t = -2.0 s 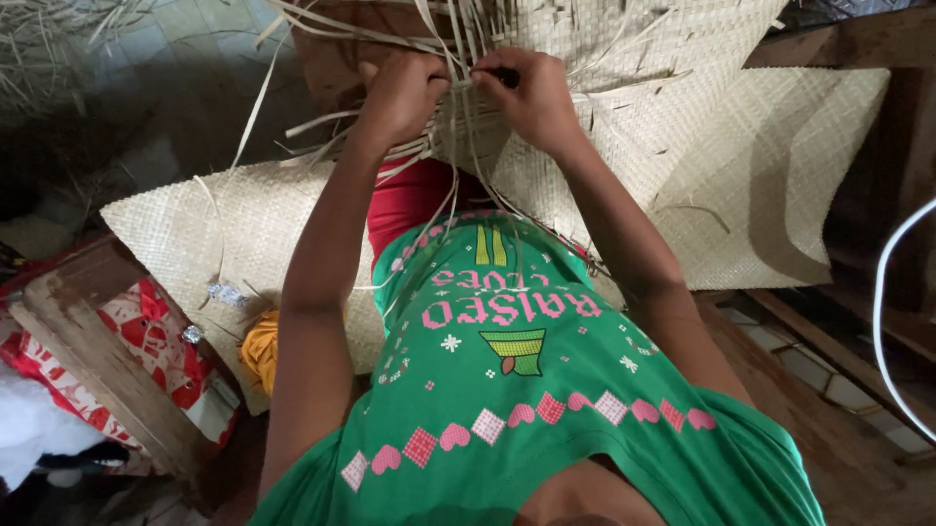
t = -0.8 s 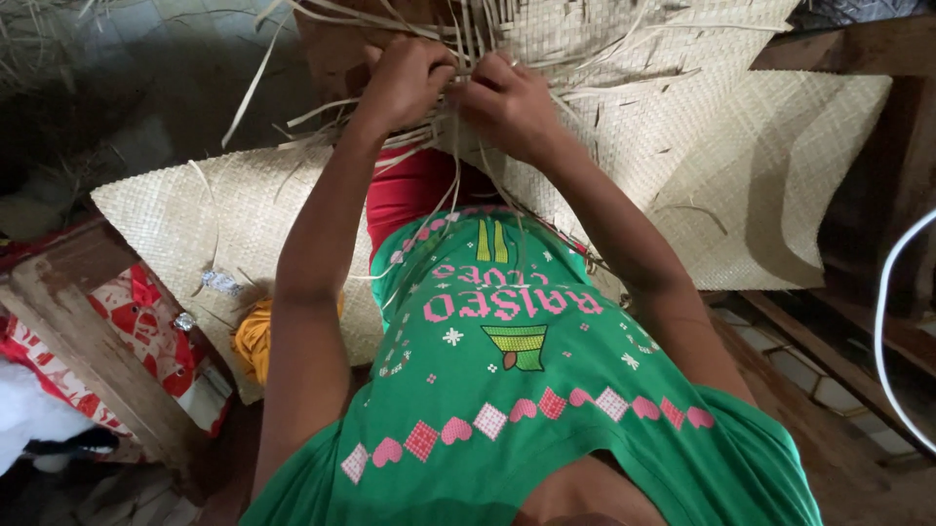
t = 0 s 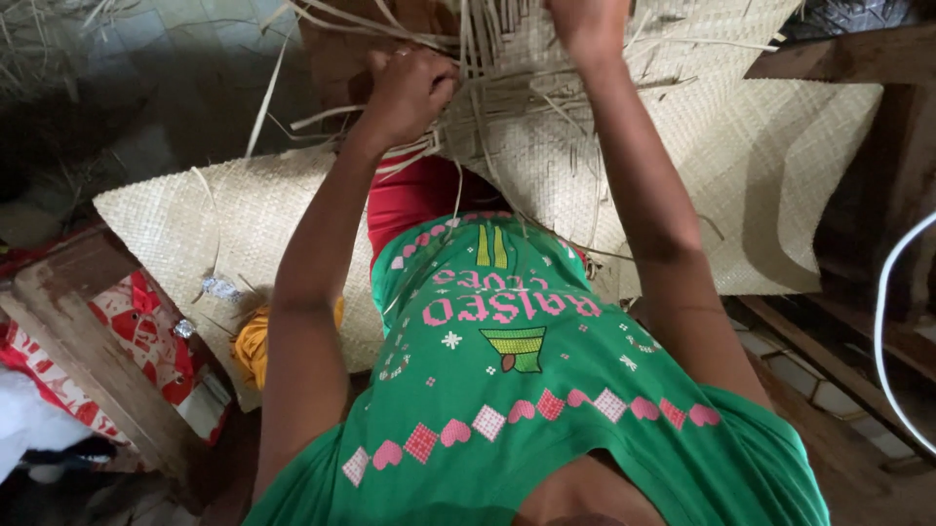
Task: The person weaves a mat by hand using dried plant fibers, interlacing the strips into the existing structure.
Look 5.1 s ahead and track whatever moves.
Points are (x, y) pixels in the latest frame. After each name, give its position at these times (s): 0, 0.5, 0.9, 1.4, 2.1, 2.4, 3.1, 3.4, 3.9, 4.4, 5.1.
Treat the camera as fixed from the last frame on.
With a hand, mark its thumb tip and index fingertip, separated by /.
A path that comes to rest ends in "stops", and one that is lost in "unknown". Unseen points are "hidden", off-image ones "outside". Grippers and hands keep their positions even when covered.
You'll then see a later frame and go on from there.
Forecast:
partly woven straw mat with loose fiber strips: (570, 105) (575, 121) (572, 119) (588, 91) (601, 99) (602, 102) (598, 106) (594, 106) (595, 105) (603, 99) (601, 98)
left hand: (443, 80)/(441, 102) (455, 79)/(464, 85) (447, 90)/(457, 94) (447, 88)/(447, 99) (459, 83)/(469, 85) (458, 85)/(466, 92) (456, 83)/(467, 84) (456, 84)/(465, 88) (457, 82)/(466, 87) (451, 81)/(464, 95) (450, 87)/(456, 94)
right hand: outside/(509, 15) (447, 74)/(442, 70) (455, 80)/(463, 80) (459, 77)/(457, 85) (474, 87)/(476, 97) (478, 79)/(480, 88) (472, 80)/(476, 84) (465, 86)/(476, 88) (475, 82)/(474, 90) stops

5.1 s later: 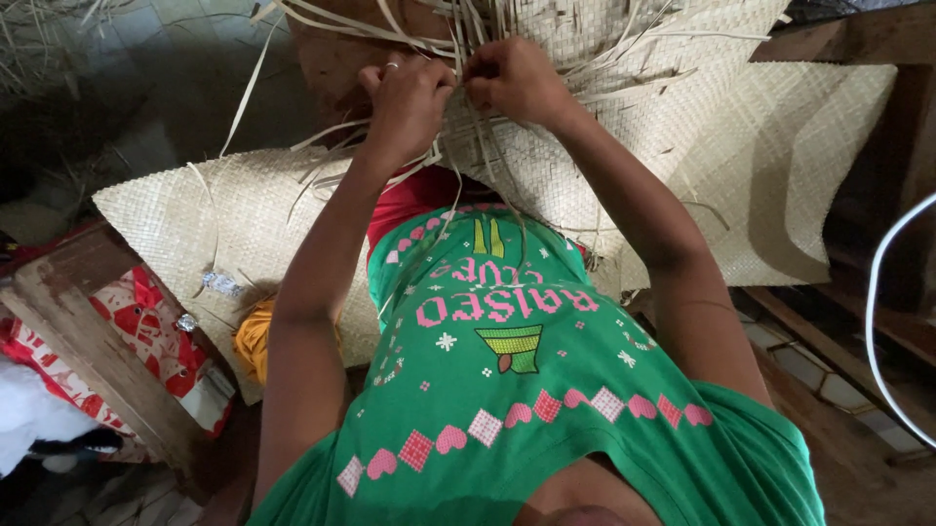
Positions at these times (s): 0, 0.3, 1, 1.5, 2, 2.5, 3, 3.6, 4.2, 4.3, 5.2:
partly woven straw mat with loose fiber strips: (600, 95) (601, 93) (604, 94) (602, 94) (575, 97) (592, 96) stops
left hand: (446, 86)/(452, 93) (444, 92)/(448, 89) (449, 82)/(446, 92) (451, 85)/(451, 98) (434, 88)/(425, 102) (444, 84)/(445, 90) (441, 85)/(441, 93) (441, 83)/(441, 86) (444, 82)/(437, 95) (437, 85)/(444, 85) (437, 85)/(434, 92)
right hand: (468, 85)/(464, 86) (473, 85)/(465, 85) (468, 81)/(463, 87) (466, 82)/(464, 87) (651, 5)/outside (450, 70)/(448, 67) (445, 68)/(449, 63) (446, 65)/(455, 65) (459, 69)/(448, 57) (451, 71)/(442, 61) (464, 62)/(468, 69)

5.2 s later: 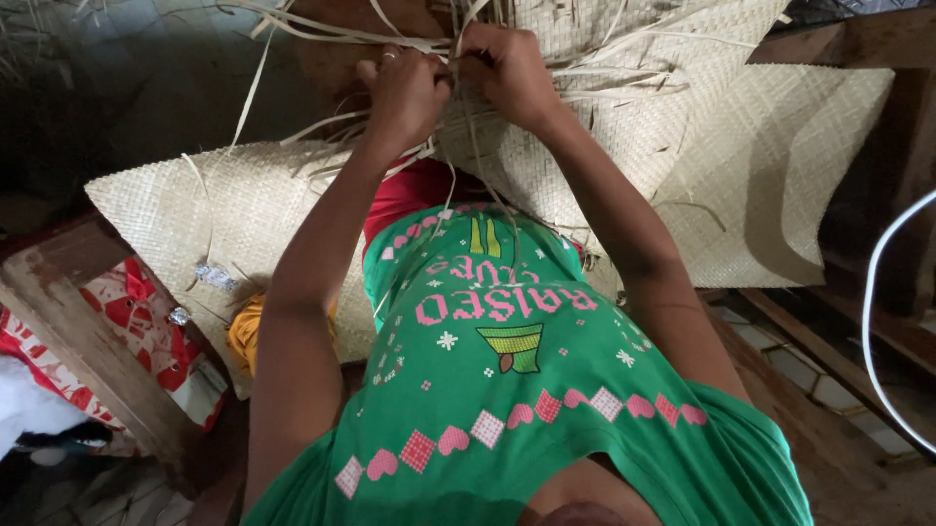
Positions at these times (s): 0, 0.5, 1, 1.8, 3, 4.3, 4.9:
partly woven straw mat with loose fiber strips: (592, 95) (589, 93) (593, 93) (605, 90) (621, 100) (617, 101) (607, 101)
left hand: (439, 82)/(436, 90) (441, 73)/(440, 99) (443, 76)/(438, 100) (473, 74)/(473, 85) (464, 87)/(476, 82) (484, 85)/(484, 91) (478, 78)/(461, 91)
right hand: (467, 60)/(470, 67) (469, 110)/(463, 123) (466, 115)/(461, 118) (486, 109)/(481, 107) (491, 60)/(489, 57) (484, 134)/(479, 130) (496, 114)/(507, 135)

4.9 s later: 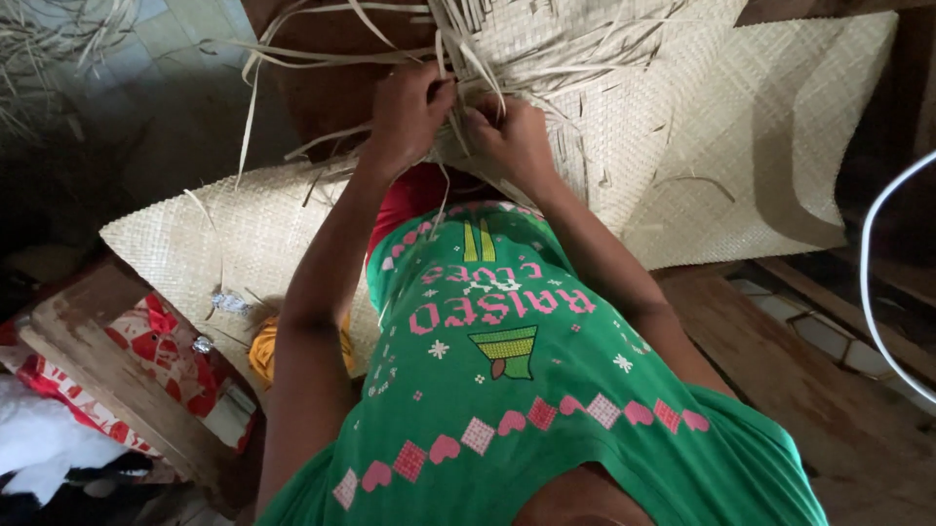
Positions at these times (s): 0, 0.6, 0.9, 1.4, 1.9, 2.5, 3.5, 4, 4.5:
left hand: (452, 81)/(438, 96) (449, 82)/(430, 106) (447, 91)/(441, 105) (453, 94)/(437, 108) (450, 80)/(434, 97) (460, 78)/(451, 72) (460, 67)/(412, 76) unknown
right hand: (473, 115)/(487, 135) (471, 126)/(468, 138) (459, 84)/(462, 98) (464, 56)/(484, 80) (458, 69)/(449, 66) (470, 117)/(471, 118) (440, 155)/(426, 143) (435, 149)/(431, 141) (442, 136)/(432, 126)

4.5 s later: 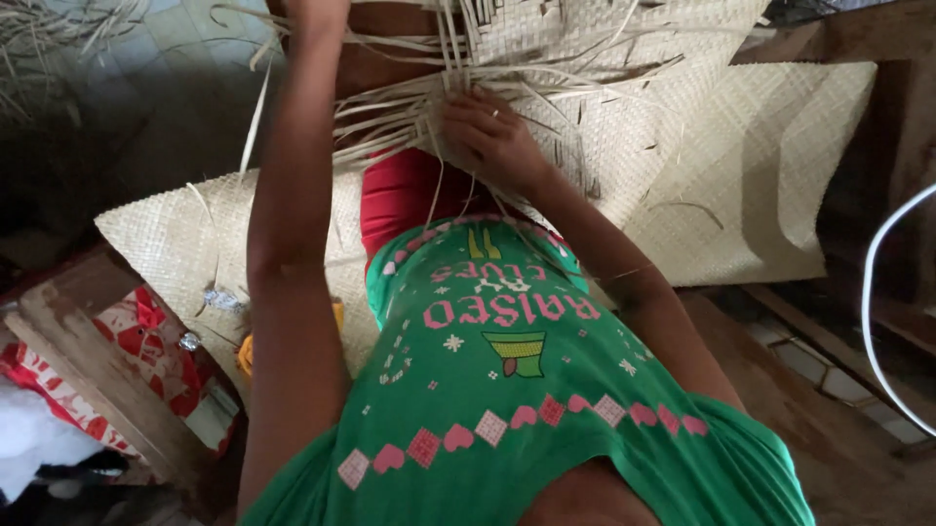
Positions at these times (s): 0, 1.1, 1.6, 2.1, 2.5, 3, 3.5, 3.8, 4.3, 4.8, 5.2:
partly woven straw mat with loose fiber strips: (582, 96) (587, 99) (592, 98) (597, 93) (590, 96) (584, 96) (588, 96) (593, 94) (601, 94) (590, 95) (592, 97)
right hand: (448, 139)/(438, 128) (450, 136)/(440, 129) (450, 137)/(441, 124) (454, 133)/(441, 118) (444, 129)/(439, 123) (450, 134)/(443, 126) (470, 66)/(464, 65) (463, 64)/(462, 70) (460, 63)/(470, 75) (450, 55)/(462, 65) (440, 59)/(451, 64)

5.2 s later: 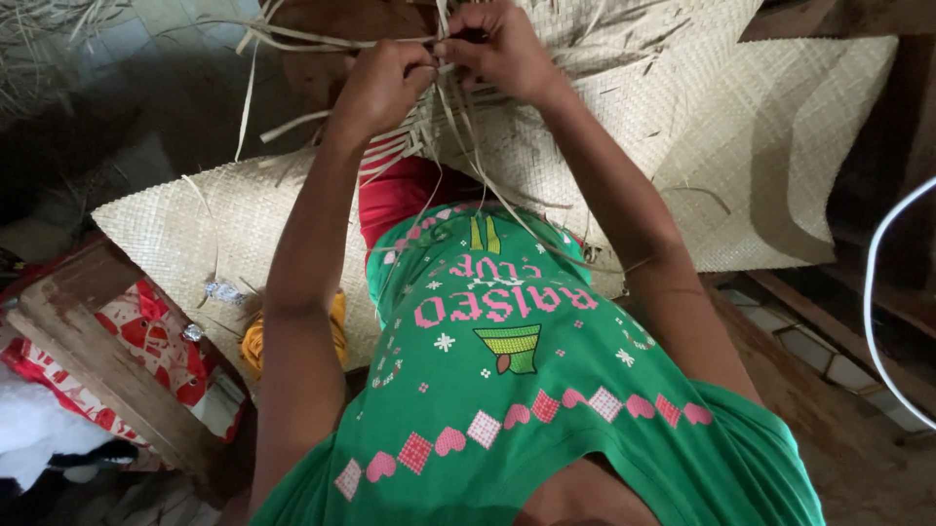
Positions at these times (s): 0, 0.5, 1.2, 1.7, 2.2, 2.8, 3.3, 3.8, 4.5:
partly woven straw mat with loose fiber strips: (597, 85) (589, 83) (621, 74) (608, 63) (612, 67) (600, 72) (611, 74) (572, 98) (593, 76)
left hand: (431, 67)/(426, 84) (435, 65)/(436, 81) (425, 78)/(427, 91) (412, 76)/(438, 66) (441, 67)/(448, 63) (438, 58)/(440, 70) (445, 67)/(448, 65) (441, 73)/(445, 70) (446, 56)/(457, 58)
right hand: (434, 46)/(446, 52) (440, 95)/(464, 109) outside (440, 53)/(441, 62) (448, 3)/(458, 8) (445, 40)/(450, 43) (446, 48)/(447, 50) (444, 60)/(443, 57) (472, 56)/(467, 54)

